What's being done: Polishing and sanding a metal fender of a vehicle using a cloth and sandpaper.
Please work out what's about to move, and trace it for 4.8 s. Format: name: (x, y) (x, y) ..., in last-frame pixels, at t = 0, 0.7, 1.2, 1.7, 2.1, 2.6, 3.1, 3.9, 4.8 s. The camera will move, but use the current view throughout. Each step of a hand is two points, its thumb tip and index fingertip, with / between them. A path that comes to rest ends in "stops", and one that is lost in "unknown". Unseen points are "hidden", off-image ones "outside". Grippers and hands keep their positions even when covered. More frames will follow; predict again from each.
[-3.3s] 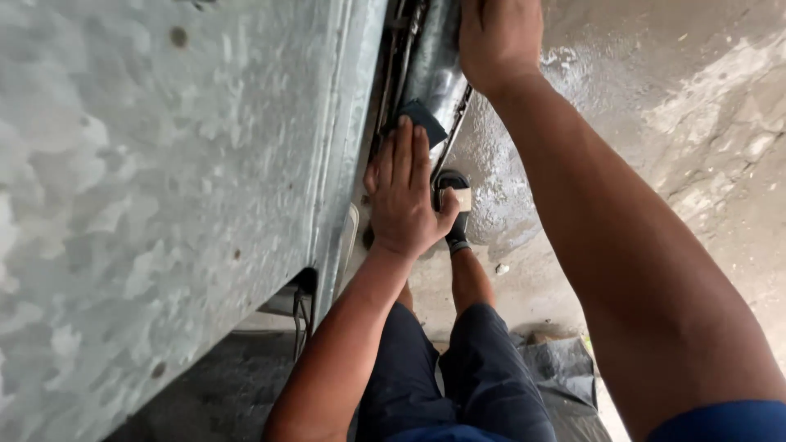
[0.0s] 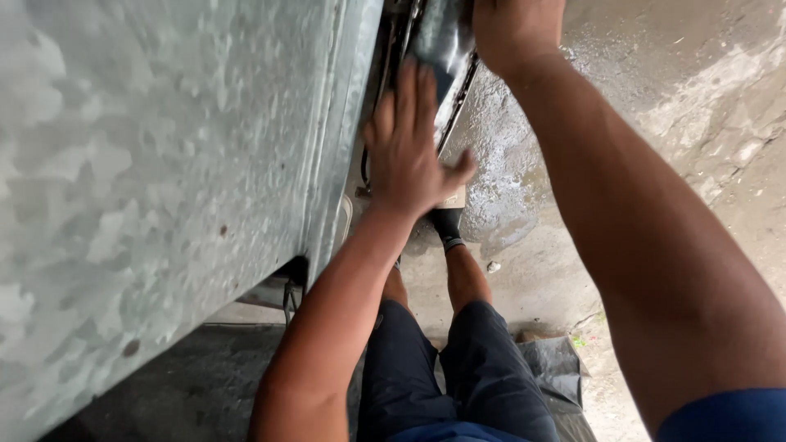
dark gray sandpaper piece: (427, 76) (412, 126) (399, 164) (377, 232) (367, 249) (412, 408) outside outside outside
crumpled teal cloth: hidden hidden (422, 40) (437, 158) (450, 267) (469, 424) outside outside outside
left hand: (468, 146)/(421, 75) (446, 174)/(412, 111) (398, 193)/(391, 160) (372, 245)/(370, 228) (361, 269)/(363, 248) (393, 407)/(408, 389) outside outside outside
right hand: outside outside/(481, 0) (413, 103)/(390, 83) (410, 69)/(406, 61) (408, 229)/(392, 216) (428, 441)/(441, 389) outside outside outside

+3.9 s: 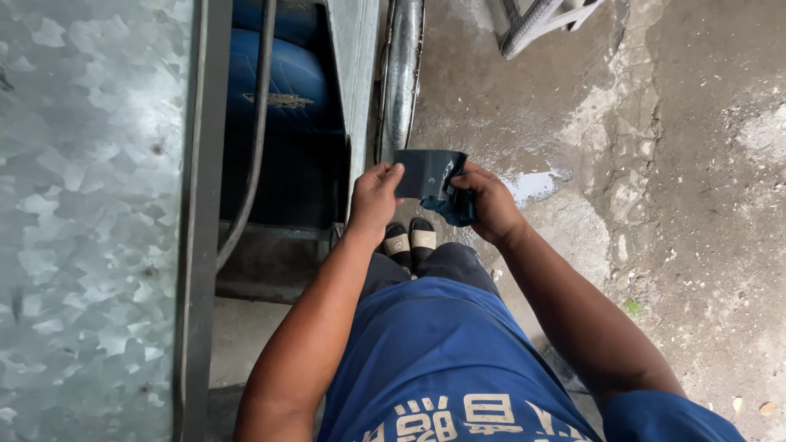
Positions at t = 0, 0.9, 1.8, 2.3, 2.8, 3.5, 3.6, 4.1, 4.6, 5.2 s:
dark gray sandpaper piece: (429, 172) (489, 200) (497, 185) (495, 201) (486, 180) (444, 175) (438, 163) (417, 129) (448, 80) outside
crumpled teal cloth: (452, 207) (513, 205) (516, 203) (526, 195) (519, 184) (467, 191) (457, 189) (486, 117) outside outside
left hand: (400, 167)/(401, 168) (469, 205)/(487, 171) (492, 202)/(487, 202) (475, 198)/(476, 201) (491, 212)/(482, 187) (434, 180)/(444, 184) (425, 170)/(437, 178) (413, 128)/(416, 137) (445, 77)/(446, 80) outside
right hand: (458, 179)/(440, 164) (495, 183)/(475, 176) (500, 185)/(494, 187) (501, 189)/(499, 193) (496, 172)/(494, 174) (449, 169)/(451, 174) (442, 165)/(444, 164) (493, 122)/(487, 96) outside outside

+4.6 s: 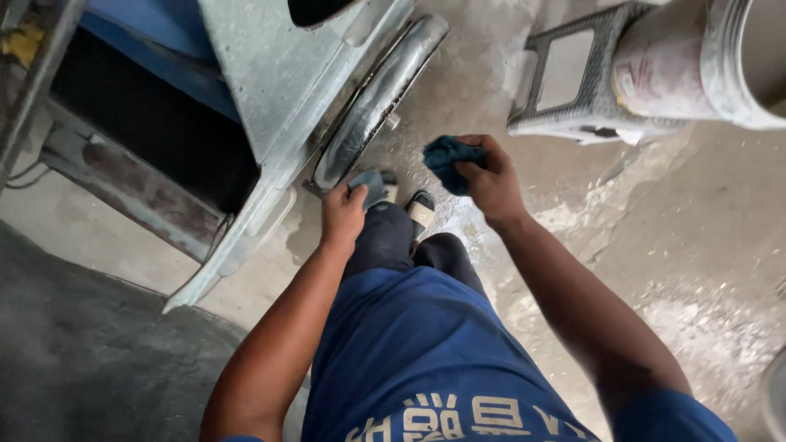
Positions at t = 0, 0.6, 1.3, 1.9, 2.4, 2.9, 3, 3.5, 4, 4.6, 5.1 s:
dark gray sandpaper piece: (367, 187) (391, 99) (392, 142) (368, 192) (323, 151) (309, 168) (309, 165) (322, 156) (314, 166) (320, 159) (320, 157)
crumpled teal cloth: (451, 162) (399, 71) (389, 120) (333, 130) (321, 129) (320, 141) (321, 141) (317, 140) (322, 142) stops
left hand: (364, 184)/(368, 183) (395, 97)/(397, 99) (394, 138)/(390, 132) (373, 193)/(363, 194) (342, 138)/(321, 140) (324, 156)/(311, 161) (321, 153)/(309, 160) (337, 145)/(322, 149) (330, 156)/(317, 156) (335, 150)/(318, 156) (337, 147)/(317, 147)
right hand: (460, 166)/(457, 144) (408, 85)/(389, 62) (397, 122)/(372, 124) (342, 130)/(323, 130) (321, 133)/(313, 130) (323, 140)/(312, 139) (323, 140)/(312, 138) (318, 140)/(310, 135) (321, 139)/(311, 136) stops

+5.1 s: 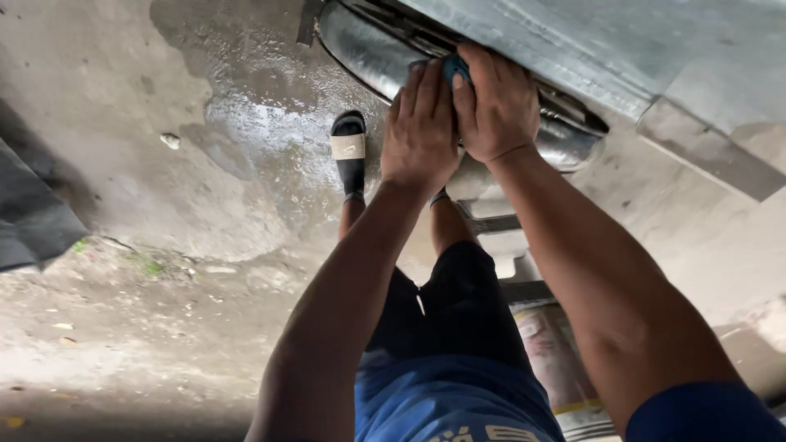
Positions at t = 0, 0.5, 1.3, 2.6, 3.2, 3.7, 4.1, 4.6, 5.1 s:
dark gray sandpaper piece: (422, 69) (416, 46) (395, 28) (408, 44) (435, 70) (382, 71) (418, 89) (399, 28) (401, 26)
crumpled teal cloth: (457, 70) (464, 62) (467, 56) (465, 64) (468, 67) (461, 76) (467, 77) (469, 58) (479, 72)
left hand: (450, 104)/(443, 60) (424, 92)/(417, 45) (413, 63)/(392, 19) (427, 82)/(427, 51) (455, 127)/(450, 73) (425, 102)/(388, 56) (468, 129)/(437, 73) (448, 82)/(422, 33) (419, 62)/(405, 22)
right hand: (464, 73)/(468, 42) (471, 72)/(476, 48) (473, 72)/(479, 46) (477, 70)/(480, 45) (476, 75)/(478, 51) (473, 79)/(477, 53) (478, 75)/(480, 51) (481, 65)/(483, 41) (476, 107)/(481, 74)

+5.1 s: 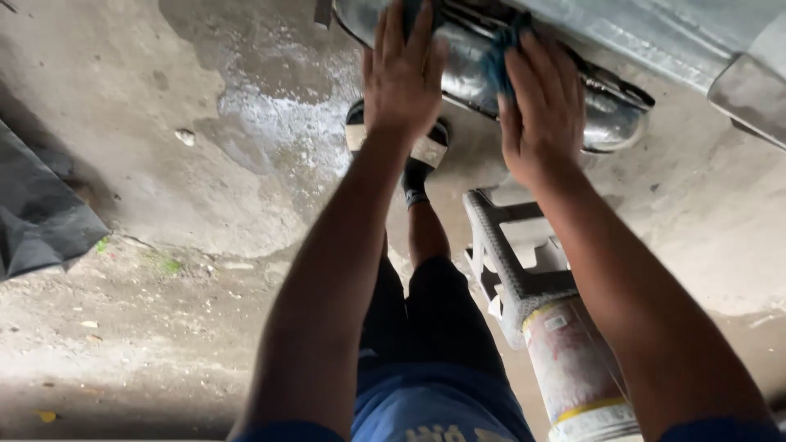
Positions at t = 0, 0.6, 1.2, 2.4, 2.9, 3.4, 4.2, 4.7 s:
dark gray sandpaper piece: (416, 15) (363, 34) (450, 60) (447, 38) (448, 45) (446, 50) (487, 47) (485, 78)
crumpled teal cloth: (505, 56) (430, 27) (554, 71) (551, 73) (555, 73) (560, 63) (555, 73) (552, 74)
left hand: (436, 52)/(420, 10) (380, 53)/(366, 25) (497, 133)/(466, 60) (490, 123)/(462, 47) (493, 132)/(460, 51) (486, 141)/(457, 60) (516, 142)/(495, 63) (514, 157)/(502, 76)
right hand: (502, 95)/(507, 59) (446, 92)/(421, 51) (557, 79)/(566, 52) stops

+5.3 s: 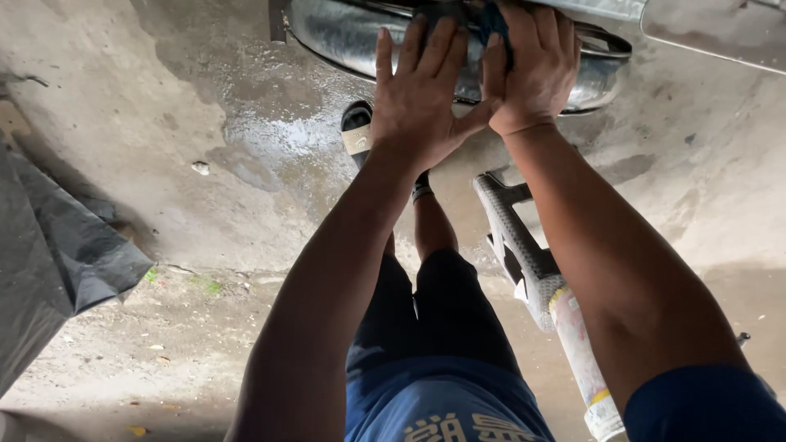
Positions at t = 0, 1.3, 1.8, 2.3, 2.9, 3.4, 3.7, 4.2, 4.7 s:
dark gray sandpaper piece: (440, 20) (429, 53) (459, 27) (432, 45) (303, 32) outside (336, 14) outside outside
crumpled teal cloth: (493, 25) (495, 17) (497, 24) (496, 29) (336, 6) outside stops
left hand: (496, 112)/(457, 34) (490, 148)/(447, 60) (514, 136)/(477, 43) (484, 143)/(446, 48) (316, 46)/(304, 24) (373, 10)/outside (377, 29)/outside (342, 2)/outside (351, 15)/outside
right hand: (496, 44)/(501, 2) (501, 45)/(505, 4) (495, 52)/(500, 3) (501, 55)/(511, 10) (353, 62)/(326, 24) (390, 24)/outside (390, 21)/outside stops

